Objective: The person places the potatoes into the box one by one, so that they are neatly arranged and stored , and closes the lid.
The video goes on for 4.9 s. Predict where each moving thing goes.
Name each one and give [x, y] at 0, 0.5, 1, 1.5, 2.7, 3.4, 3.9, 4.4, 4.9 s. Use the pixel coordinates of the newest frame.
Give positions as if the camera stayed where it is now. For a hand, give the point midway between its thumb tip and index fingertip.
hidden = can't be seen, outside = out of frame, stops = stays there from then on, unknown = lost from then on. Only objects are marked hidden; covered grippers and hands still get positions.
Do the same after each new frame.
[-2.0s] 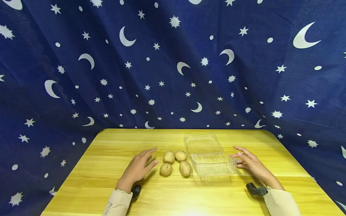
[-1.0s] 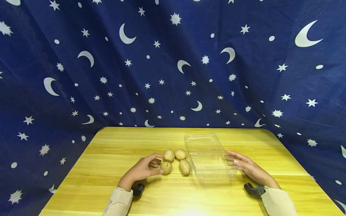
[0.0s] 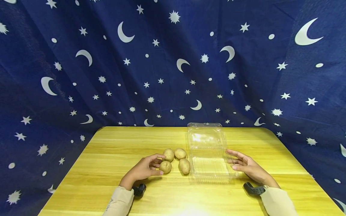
round yellow potato: [165, 167] [165, 167] [165, 167] [166, 167] [165, 167] [170, 164] [176, 163] [180, 161] [186, 160]
left hand: [168, 167] [168, 167] [169, 169] [169, 168] [169, 168] [174, 166] [180, 164] [186, 163] [192, 162]

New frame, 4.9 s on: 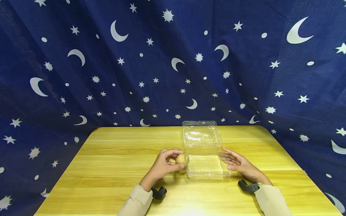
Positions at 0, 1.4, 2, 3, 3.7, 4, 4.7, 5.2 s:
round yellow potato: [182, 160] [200, 158] [208, 158] [217, 166] [219, 168] stops
left hand: [187, 161] [205, 160] [214, 160] [224, 168] [225, 170] [226, 171] [223, 168] [223, 167]

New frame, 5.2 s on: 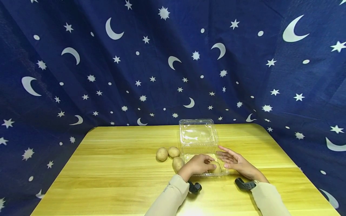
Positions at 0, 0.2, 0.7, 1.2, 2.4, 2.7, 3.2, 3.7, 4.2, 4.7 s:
left hand: [221, 166] [221, 166] [220, 165] [219, 165] [207, 160] [201, 156] [192, 152] [181, 145] [172, 142] [164, 143]

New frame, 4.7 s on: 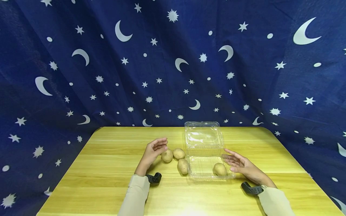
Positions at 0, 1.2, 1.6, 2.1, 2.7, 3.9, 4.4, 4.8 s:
round yellow potato: [167, 156] [167, 155] [167, 155] [166, 154] [167, 152] [173, 151] [178, 152] [182, 154]
left hand: [170, 145] [171, 156] [171, 156] [170, 156] [170, 153] [177, 152] [182, 153] [186, 155]

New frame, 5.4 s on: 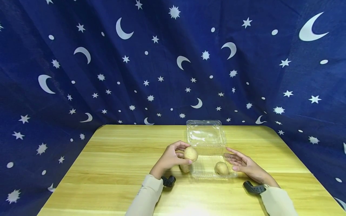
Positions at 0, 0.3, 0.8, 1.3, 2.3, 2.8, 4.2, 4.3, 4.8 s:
round yellow potato: [191, 154] [193, 155] [199, 157] [203, 159] [206, 163] [207, 165] [206, 168] [206, 168] [203, 168]
left hand: [195, 156] [198, 157] [204, 159] [208, 161] [211, 165] [212, 166] [212, 170] stops

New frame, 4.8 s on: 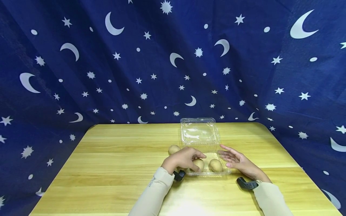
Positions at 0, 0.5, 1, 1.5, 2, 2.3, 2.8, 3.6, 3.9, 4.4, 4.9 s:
left hand: [207, 166] [207, 161] [202, 151] [191, 142] [182, 140] [179, 140] [176, 140] [178, 148] stops

